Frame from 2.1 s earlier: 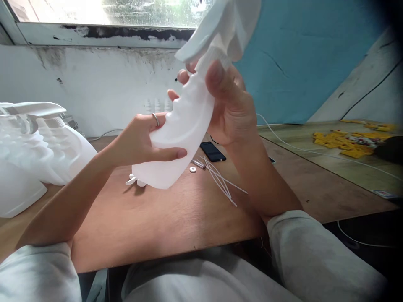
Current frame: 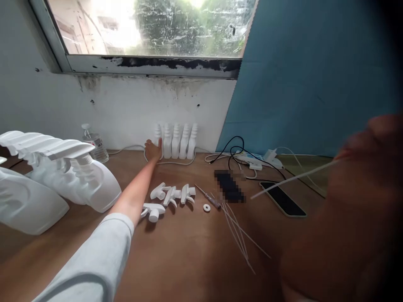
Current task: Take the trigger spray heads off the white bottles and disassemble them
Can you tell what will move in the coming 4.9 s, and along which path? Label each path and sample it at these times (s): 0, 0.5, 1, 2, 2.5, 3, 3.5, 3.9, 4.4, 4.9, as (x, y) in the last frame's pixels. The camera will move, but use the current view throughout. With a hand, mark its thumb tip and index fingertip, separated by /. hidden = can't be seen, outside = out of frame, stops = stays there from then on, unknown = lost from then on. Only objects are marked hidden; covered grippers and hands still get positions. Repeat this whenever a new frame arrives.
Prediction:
clear-handled screwdriver: (210, 198) (210, 198) (210, 198) (216, 193) (214, 222) (212, 259) (212, 234) (213, 241) (215, 245) (210, 225)
white trigger spray head: hidden (200, 215) (186, 247) (177, 235) (177, 237) (180, 240) (176, 235) stops
thin white dip tube: hidden (264, 274) (255, 270) (267, 287) (276, 299) stops
left hand: (160, 139)/(153, 141) (189, 198)/(195, 209) (192, 243)/(190, 235) (178, 220)/(183, 226) (182, 219)/(181, 229) (187, 225)/(182, 231) (182, 220)/(179, 227) stops

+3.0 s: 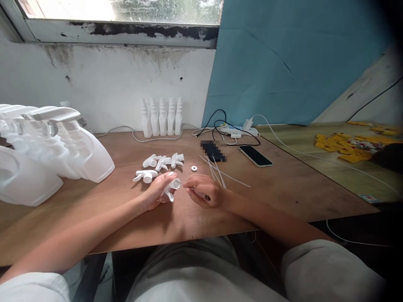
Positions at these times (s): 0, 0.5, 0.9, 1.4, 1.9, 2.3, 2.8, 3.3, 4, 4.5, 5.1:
clear-handled screwdriver: (198, 193) (197, 176) (198, 181) (200, 183) (195, 171) (199, 172) (191, 171) (192, 173) (203, 183) (215, 183) (208, 182)
white trigger spray head: (172, 187) (169, 184) (168, 184) (166, 185) (167, 184) (166, 182) stops
white ring gasket: hidden hidden hidden hidden hidden hidden hidden (168, 174) (185, 165) (199, 164) (195, 169)
left hand: (177, 174)/(173, 181) (173, 172)/(170, 179) (173, 173)/(172, 179) (172, 173)/(172, 179) (172, 173)/(172, 178) (171, 172)/(172, 178) (171, 171)/(172, 180) (167, 167)/(171, 180) stops
right hand: (188, 190)/(194, 196) (192, 177)/(200, 176) (193, 183)/(197, 181) (194, 186)/(198, 185) (196, 168)/(199, 171) (197, 170)/(199, 173) (193, 166)/(195, 171) (192, 173)/(197, 174) (198, 182)/(201, 187) (212, 182)/(215, 188) (208, 182)/(207, 185)

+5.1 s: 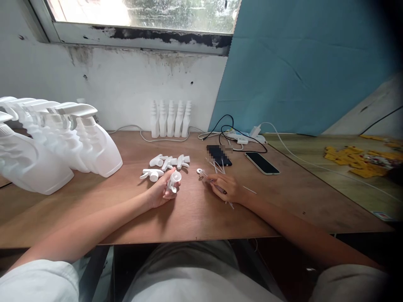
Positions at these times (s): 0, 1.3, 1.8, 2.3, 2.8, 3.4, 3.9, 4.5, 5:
clear-handled screwdriver: (214, 185) (211, 150) (215, 158) hidden hidden (213, 162) stops
white plastic bottle: (103, 151) (103, 151) (103, 151) (105, 151) (106, 150) (147, 144) (183, 146) (176, 144) (137, 114)
white trigger spray head: (79, 112) (79, 112) (79, 112) (79, 112) (78, 109) (187, 112) (234, 104) (256, 69) outside
thin white dip tube: hidden hidden hidden hidden hidden hidden hidden (225, 100) (316, 47)
left hand: (175, 168)/(177, 181) (178, 180)/(176, 169) (174, 174)/(172, 171) (104, 134)/(88, 127) (114, 139)/(90, 128) (169, 149)/(168, 141) (194, 159)/(199, 130) (185, 150)/(194, 135) (139, 111)/(128, 101)
right hand: (213, 185)/(213, 188) (205, 148)/(213, 147) (216, 152)/(219, 154) (206, 167)/(201, 164) (206, 167)/(202, 164) (187, 144)/(187, 129) (214, 117)/(215, 105) (243, 84)/(226, 87) outside/(402, 57)

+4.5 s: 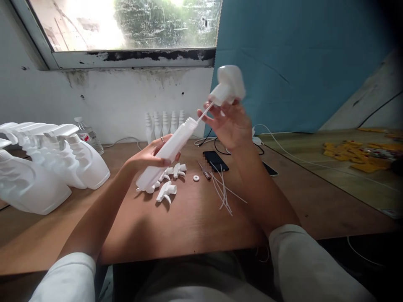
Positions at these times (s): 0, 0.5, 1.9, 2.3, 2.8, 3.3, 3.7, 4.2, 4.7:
clear-handled screwdriver: (205, 171) (205, 171) (205, 171) (205, 171) (205, 171) (204, 170) (206, 172) (199, 191) (196, 227)
white plastic bottle: (166, 156) (132, 128) (141, 132) stops
white trigger spray head: (228, 86) (367, 64) (325, 68) (203, 123) (180, 185) (175, 195) (173, 193) (165, 200) (168, 203)
thin white dip tube: (203, 114) (285, 58) (242, 98) (221, 170) (229, 218) (233, 210) stops
left hand: (172, 162)/(183, 146) (133, 125)/(122, 117) (143, 129)/(134, 127) (166, 145)/(175, 142) (182, 189)/(183, 189) (174, 190)/(183, 196) (171, 189)/(178, 192) (170, 189)/(171, 193) (176, 194)/(174, 201)
right hand: (218, 98)/(206, 101) (374, 65)/(360, 64) (310, 68)/(305, 73) (206, 125)/(204, 139) (188, 175)/(195, 188) (207, 166)/(201, 166) (201, 171)/(199, 169) (196, 195)/(196, 193) (187, 224)/(197, 229)

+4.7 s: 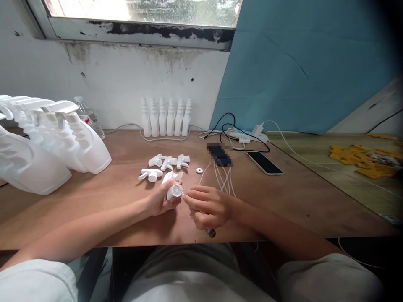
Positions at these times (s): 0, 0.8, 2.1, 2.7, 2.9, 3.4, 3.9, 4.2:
clear-handled screwdriver: (201, 218) (206, 182) (200, 172) (212, 160) (211, 162) (210, 162) (212, 161) (208, 166)
white trigger spray head: (174, 192) (173, 196) (174, 195) (174, 195) (174, 196) (175, 196) (177, 194) (150, 145)
white ring gasket: hidden (175, 195) (190, 178) (199, 169) stops
left hand: (181, 184)/(177, 191) (179, 188)/(176, 194) (180, 187)/(178, 194) (181, 188)/(177, 192) (181, 188)/(179, 191) (181, 188)/(180, 190) (179, 181)/(180, 186) (152, 147)/(153, 147)
right hand: (191, 214)/(201, 220) (203, 181)/(204, 184) (199, 168)/(201, 168) (208, 156)/(212, 158) (207, 156)/(210, 160) (206, 158)/(208, 160) (207, 157)/(209, 159) (202, 165)/(205, 167)

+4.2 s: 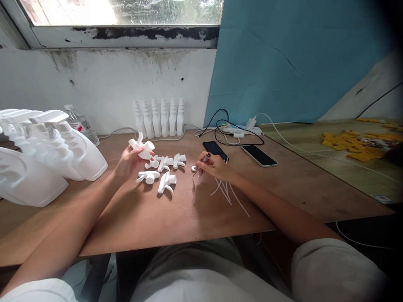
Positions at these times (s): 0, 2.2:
clear-handled screwdriver: (202, 164) (211, 173)
white trigger spray head: (142, 148) (140, 160)
white spray bottle with trigger head: (85, 154) (83, 123)
left hand: (146, 150)/(147, 149) (110, 141)/(66, 116)
right hand: (198, 163)/(201, 165) (182, 135)/(181, 130)

